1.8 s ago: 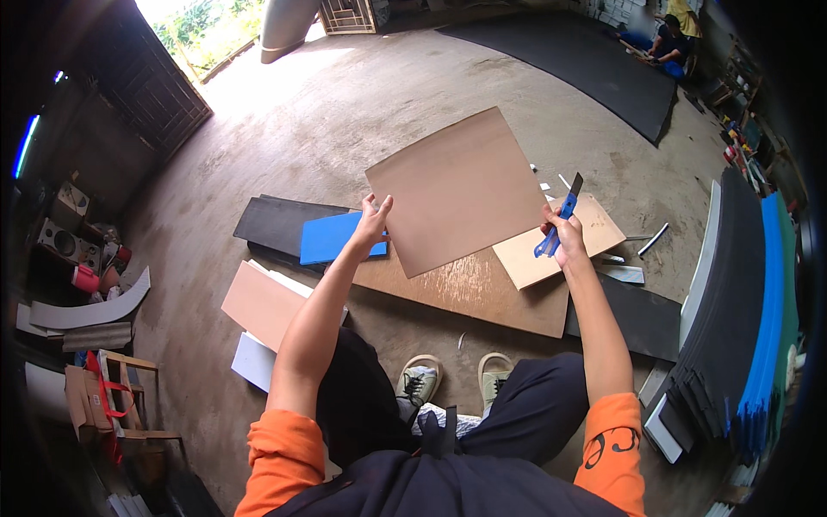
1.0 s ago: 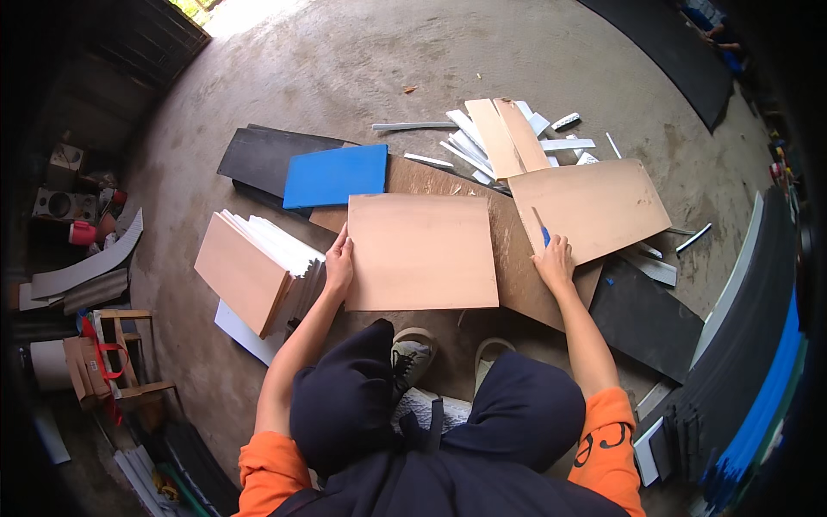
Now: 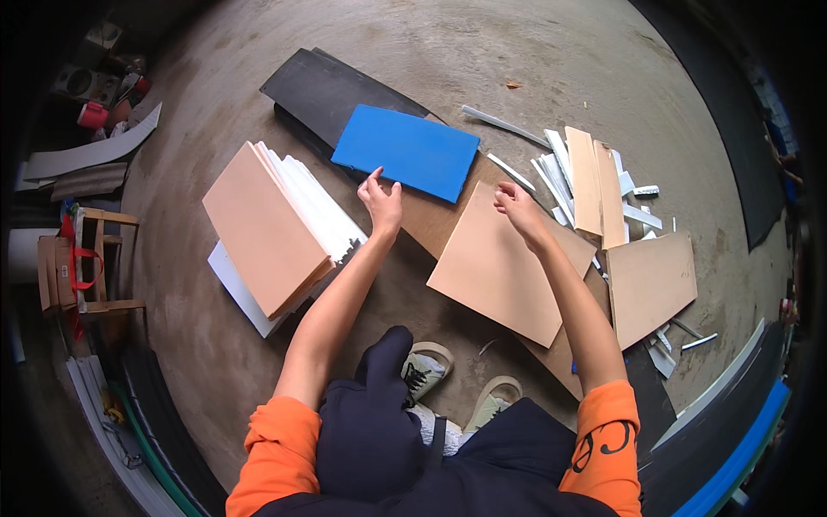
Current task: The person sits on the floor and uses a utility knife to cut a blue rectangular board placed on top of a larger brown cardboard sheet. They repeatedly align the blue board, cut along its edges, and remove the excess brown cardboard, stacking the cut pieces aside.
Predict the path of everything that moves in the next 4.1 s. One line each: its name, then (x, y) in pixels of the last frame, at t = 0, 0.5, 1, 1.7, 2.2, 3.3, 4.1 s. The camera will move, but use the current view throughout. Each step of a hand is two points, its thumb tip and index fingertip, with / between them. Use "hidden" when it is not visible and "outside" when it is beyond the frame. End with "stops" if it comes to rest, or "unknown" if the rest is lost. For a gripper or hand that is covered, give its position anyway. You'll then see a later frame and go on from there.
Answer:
blue rectangular board: (406, 151) (403, 148) (514, 237) (513, 251) stops
left hand: (397, 186)/(379, 168) (407, 172)/(396, 165) (447, 194)/(422, 165) (458, 227)/(447, 194) (461, 223)/(455, 197) (435, 251)/(452, 217) (436, 252)/(452, 224)
right hand: (497, 194)/(502, 185) (454, 164)/(460, 164) (579, 277)/(578, 266) (559, 290)/(570, 287) stops

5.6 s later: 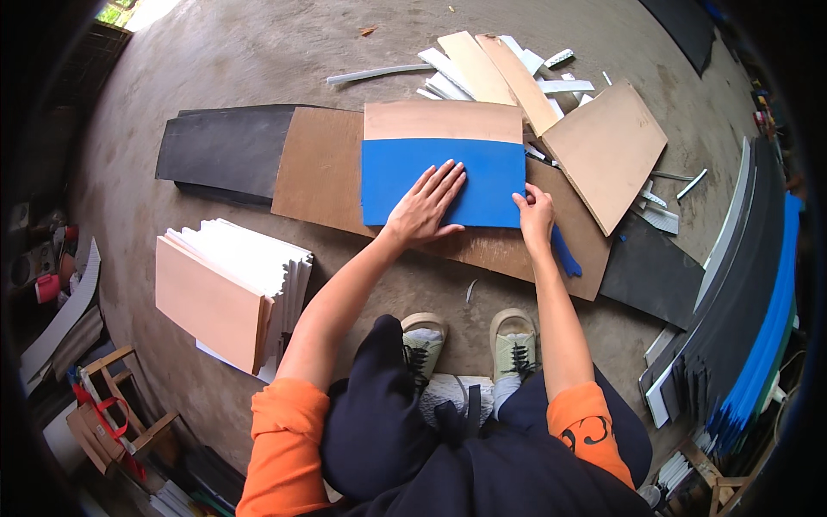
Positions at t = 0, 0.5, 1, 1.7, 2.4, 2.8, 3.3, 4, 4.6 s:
tan rectangular cardboard sheet: (443, 124) (439, 121) (444, 123) (532, 79) (484, 193) (478, 177) stops
blue rectangular board: (443, 181) (445, 181) (447, 185) (441, 131) (417, 189) stops
left hand: (461, 223)/(463, 173) (389, 183)/(360, 167) (386, 183)/(360, 168) (421, 160)/(383, 142) (385, 195)/(376, 171) (391, 201)/(368, 170) (392, 197)/(370, 136) (382, 150)/(388, 110) (423, 270)/(416, 213)
right hand: (513, 197)/(527, 185) (517, 194)/(527, 185) (521, 184)/(518, 184) (538, 204)/(529, 193) (494, 205)/(497, 193) (461, 200)/(468, 171) stops

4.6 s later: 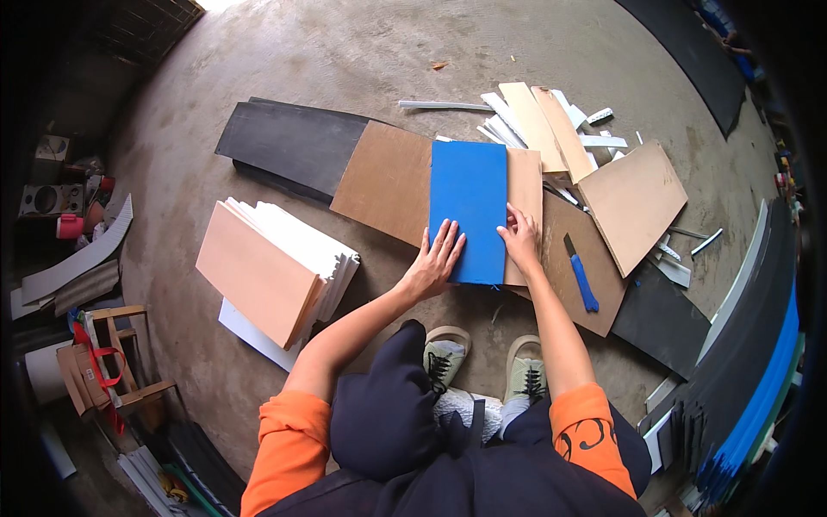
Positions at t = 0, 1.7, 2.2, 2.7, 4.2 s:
blue utility knife: (580, 274) (577, 259) (537, 222) (513, 169) (513, 175)
left hand: (459, 287)/(463, 234) (479, 245)/(476, 180) (483, 260)/(479, 185) unknown
right hand: (498, 230)/(508, 205) (578, 261)/(574, 258) (536, 214)/(531, 222) (511, 170)/(518, 170) (513, 165)/(516, 168)

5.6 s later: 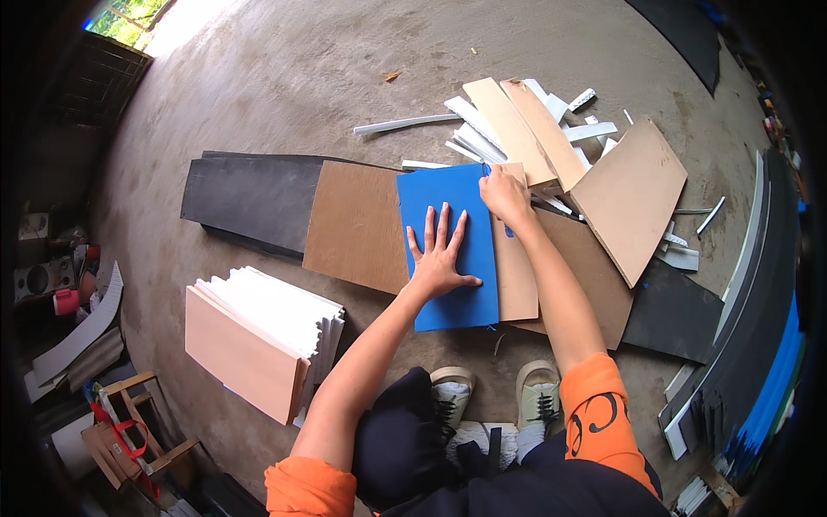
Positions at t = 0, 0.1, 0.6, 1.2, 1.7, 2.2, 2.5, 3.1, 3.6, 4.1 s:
blue utility knife: (494, 189) (488, 186) (500, 330) (493, 183) (499, 282) (501, 322) (496, 188) (493, 189) (498, 318) (543, 258)
right hand: (489, 180)/(499, 180) (486, 180)/(495, 179) (498, 338)/(505, 336) (489, 180)/(497, 180) (497, 277)/(502, 277) (499, 327)/(507, 323) (492, 190)/(502, 191) (486, 179)/(490, 178) (497, 320)/(504, 320) (530, 247)/(547, 247)

